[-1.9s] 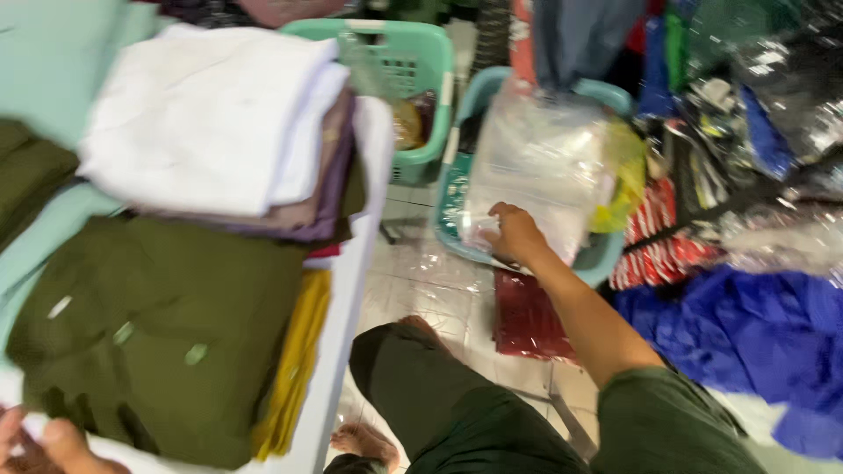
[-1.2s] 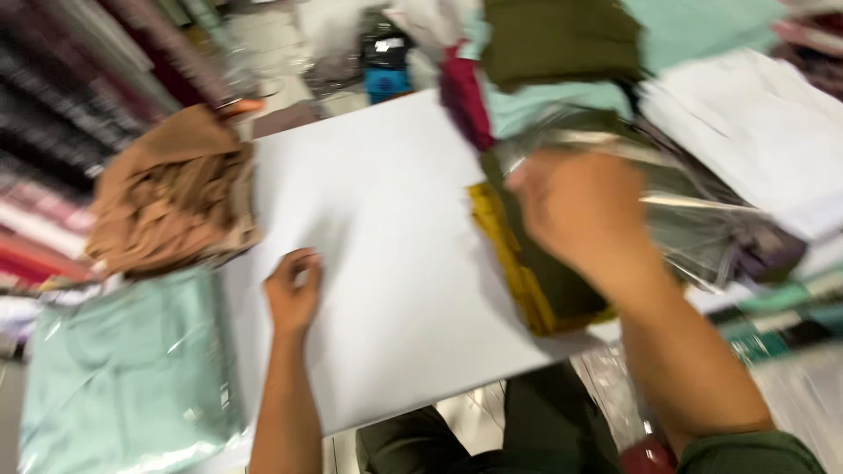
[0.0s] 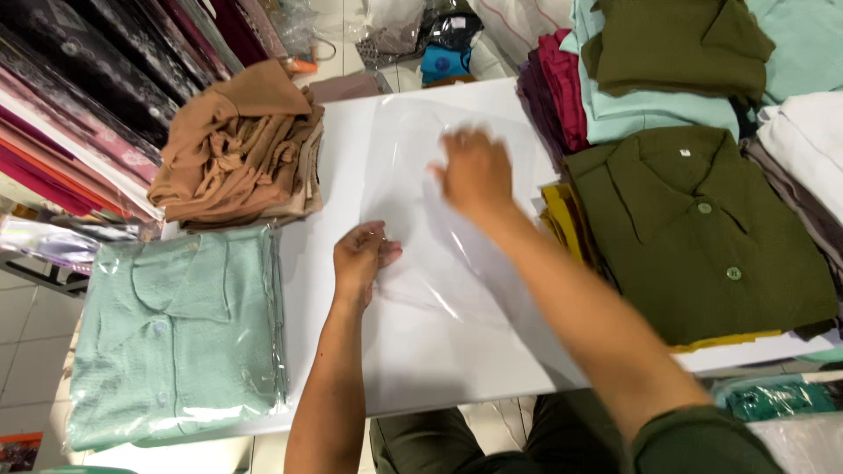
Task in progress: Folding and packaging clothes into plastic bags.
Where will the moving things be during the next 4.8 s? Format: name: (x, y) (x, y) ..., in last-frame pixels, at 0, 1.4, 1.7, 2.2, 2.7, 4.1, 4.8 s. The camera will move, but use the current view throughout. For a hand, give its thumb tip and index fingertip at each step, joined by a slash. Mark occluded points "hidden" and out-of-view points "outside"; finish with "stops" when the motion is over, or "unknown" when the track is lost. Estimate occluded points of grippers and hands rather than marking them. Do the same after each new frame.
clear plastic bag: (450, 211) (425, 209) stops
olive green button shirt: (705, 237) (705, 237) (696, 238) (679, 235) (691, 212) (699, 228) (689, 221)
left hand: (380, 234)/(382, 226) (420, 263)/(402, 225) (538, 293)/(540, 283) (621, 254)/(591, 260) (606, 224)/(613, 273) (703, 220)/(618, 204) (680, 218)/(608, 196)
right hand: (433, 169)/(445, 141) (702, 329)/(716, 259) (726, 328)/(747, 258) (695, 318)/(697, 270) (720, 268)/(738, 230) (772, 204)/(780, 225) (734, 177)/(755, 152)

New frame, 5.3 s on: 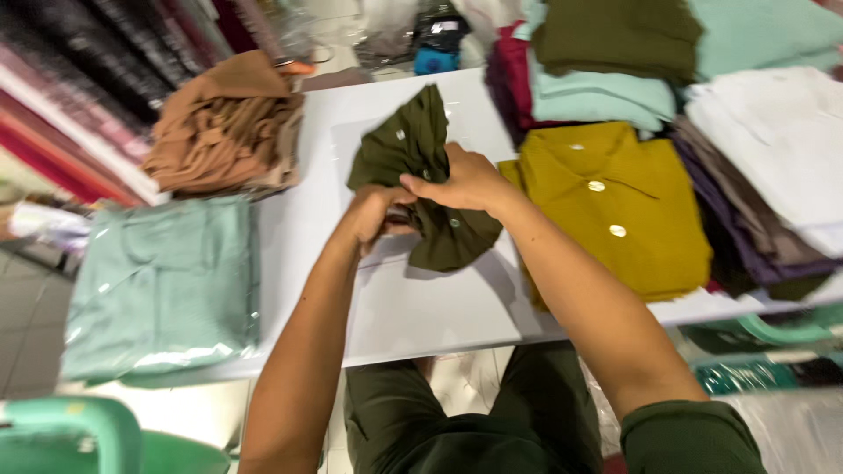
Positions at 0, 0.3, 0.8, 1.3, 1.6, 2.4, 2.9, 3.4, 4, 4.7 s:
clear plastic bag: (382, 184) (382, 184) (394, 200) (377, 182) (361, 167) (373, 166) (357, 143) (367, 144) (364, 155) (371, 170)
olive green button shirt: (424, 178) (415, 194) (416, 190) (460, 166) (465, 178) (421, 244) (445, 202) (425, 191) (410, 196) (406, 191)
left hand: (418, 190)/(412, 196) (388, 187)/(396, 206) (386, 277)/(383, 259) (383, 248)/(383, 246) (383, 230)/(390, 214) (348, 202)/(350, 176) (347, 219)/(359, 187) (367, 221)/(394, 190) (373, 228)/(393, 189) (380, 242)/(337, 215)
right hand: (399, 180)/(442, 151) (382, 241)/(428, 169) (413, 210)/(436, 160) (463, 177)/(491, 131) (474, 202)/(493, 144) (454, 253)/(417, 216) (442, 209)/(448, 172) (428, 190)/(449, 160) (404, 229)/(441, 167) (438, 225)/(456, 189)

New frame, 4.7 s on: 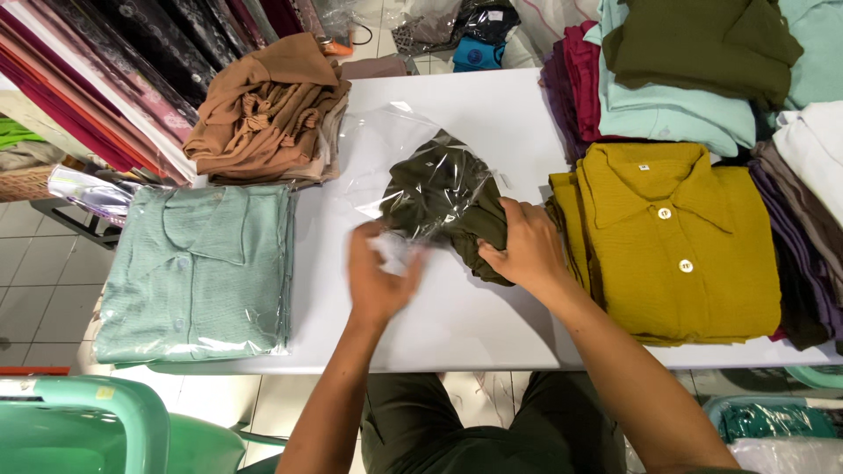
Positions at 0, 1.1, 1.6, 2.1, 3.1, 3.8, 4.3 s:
clear plastic bag: (412, 171) (406, 169) (404, 170) (403, 172) (438, 199) (440, 194) (442, 193)
olive green button shirt: (450, 200) (402, 173) (399, 173) (398, 172) (438, 196) stops
left hand: (422, 254)/(380, 223) (399, 228)/(400, 226) (401, 213)/(400, 215) (410, 227)/(402, 218) (389, 212)/(379, 221) (387, 210)/(377, 215) (376, 206)/(374, 209)
right hand: (482, 239)/(504, 202) (430, 230)/(448, 181) (425, 214)/(449, 179) (425, 215)/(443, 187) (475, 242)/(475, 247) (454, 216)/(487, 184) (434, 195)/(460, 161)

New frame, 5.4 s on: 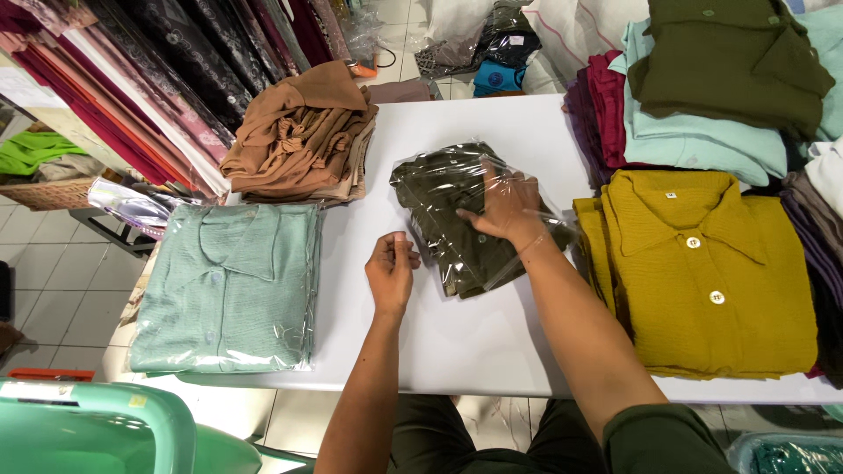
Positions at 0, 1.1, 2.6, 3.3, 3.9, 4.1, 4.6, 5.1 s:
clear plastic bag: (474, 217) (491, 240) (485, 240) (484, 235) (475, 233) (474, 232) (478, 225) (444, 205)
olive green button shirt: (472, 217) (491, 240) (485, 240) (484, 235) (472, 230) (471, 229) (478, 222) (440, 205)
left hand: (396, 236)/(406, 237) (406, 192)/(408, 211) (407, 217)/(407, 230) (409, 229)/(406, 228) (427, 256)/(417, 264) (418, 255)/(423, 259) (329, 248)/(344, 257) (359, 241)/(366, 251)
right hand: (458, 220)/(484, 164) (444, 251)/(442, 205) (479, 224)/(501, 196) (465, 276)/(463, 228) (485, 290)/(519, 231) (492, 292)/(522, 237) (391, 255)/(425, 240) (441, 166)/(456, 178)

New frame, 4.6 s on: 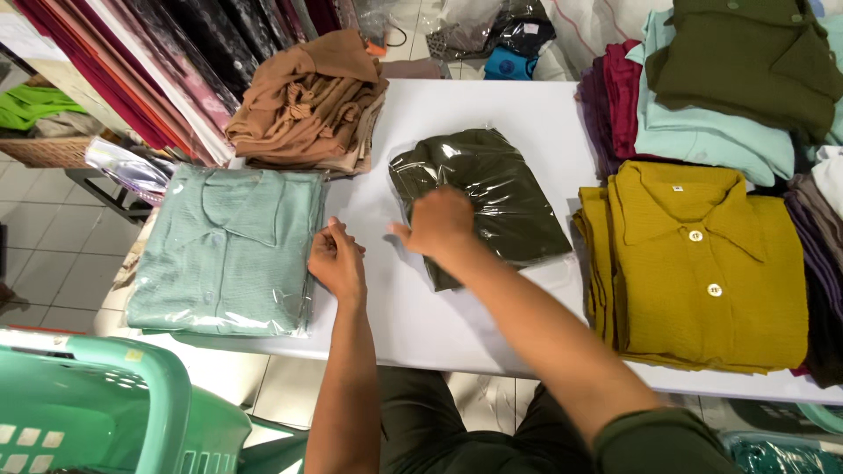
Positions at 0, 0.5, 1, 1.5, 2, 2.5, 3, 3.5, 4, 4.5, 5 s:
clear plastic bag: (482, 208) (451, 184) (470, 216) (463, 188) (466, 188) (462, 190) (451, 186) (470, 200) (487, 204) (485, 210) (490, 205)
olive green button shirt: (482, 205) (447, 184) (470, 216) (463, 185) (466, 184) (462, 186) (450, 181) (470, 194) (487, 200) stops
left hand: (331, 221)/(346, 231) (362, 216)/(369, 227) (421, 230)/(402, 236) (430, 228)/(402, 210) (418, 241)/(421, 234) (419, 230)/(422, 221) (412, 262)/(397, 247) (437, 273)/(411, 236) (431, 270)/(433, 239) (537, 274)/(545, 248) (532, 270)/(534, 217)
right hand: (393, 232)/(428, 220) (452, 144)/(465, 158) (533, 189)/(533, 210) (518, 217)/(538, 198) (473, 290)/(458, 276) (414, 186)/(421, 150) (383, 187)/(385, 156) (419, 201)/(437, 157) (477, 292)/(481, 246) (559, 250)/(561, 242) (562, 239)/(559, 237)

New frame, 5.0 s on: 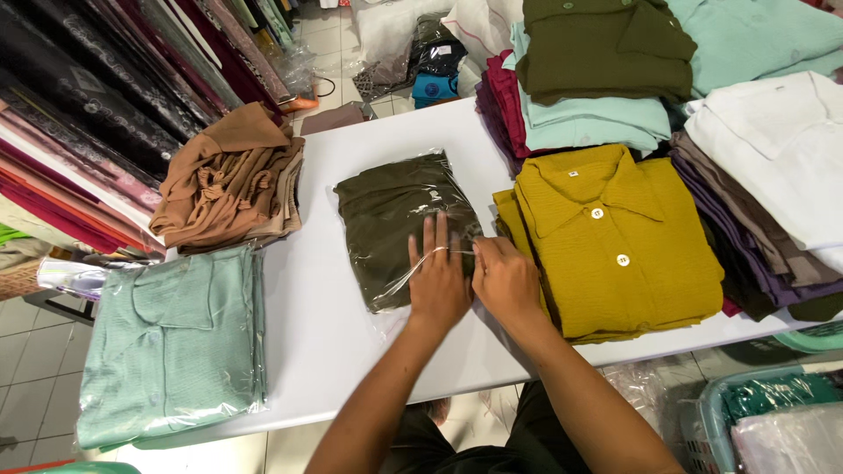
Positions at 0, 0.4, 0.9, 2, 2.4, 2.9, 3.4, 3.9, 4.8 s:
clear plastic bag: (408, 233) (403, 226) (401, 220) (400, 211) (392, 215) (383, 217) stops
olive green button shirt: (408, 229) (403, 224) (401, 216) (398, 203) (391, 207) (381, 210) stops
left hand: (467, 281)/(454, 232) (469, 249)/(457, 222) (466, 256)/(445, 197) (331, 268)/(339, 284) (339, 274)/(345, 278) (331, 279)/(337, 285) (324, 282)/(331, 286) (329, 308)/(335, 306) (334, 308)/(338, 308)
right hand: (478, 248)/(476, 247) (478, 243)/(488, 233) (475, 244)/(472, 233) (481, 244)/(472, 241) (457, 231)/(463, 224) (447, 235)/(455, 227) (460, 249)/(472, 240) (415, 251)/(413, 241) (339, 316)/(342, 318)

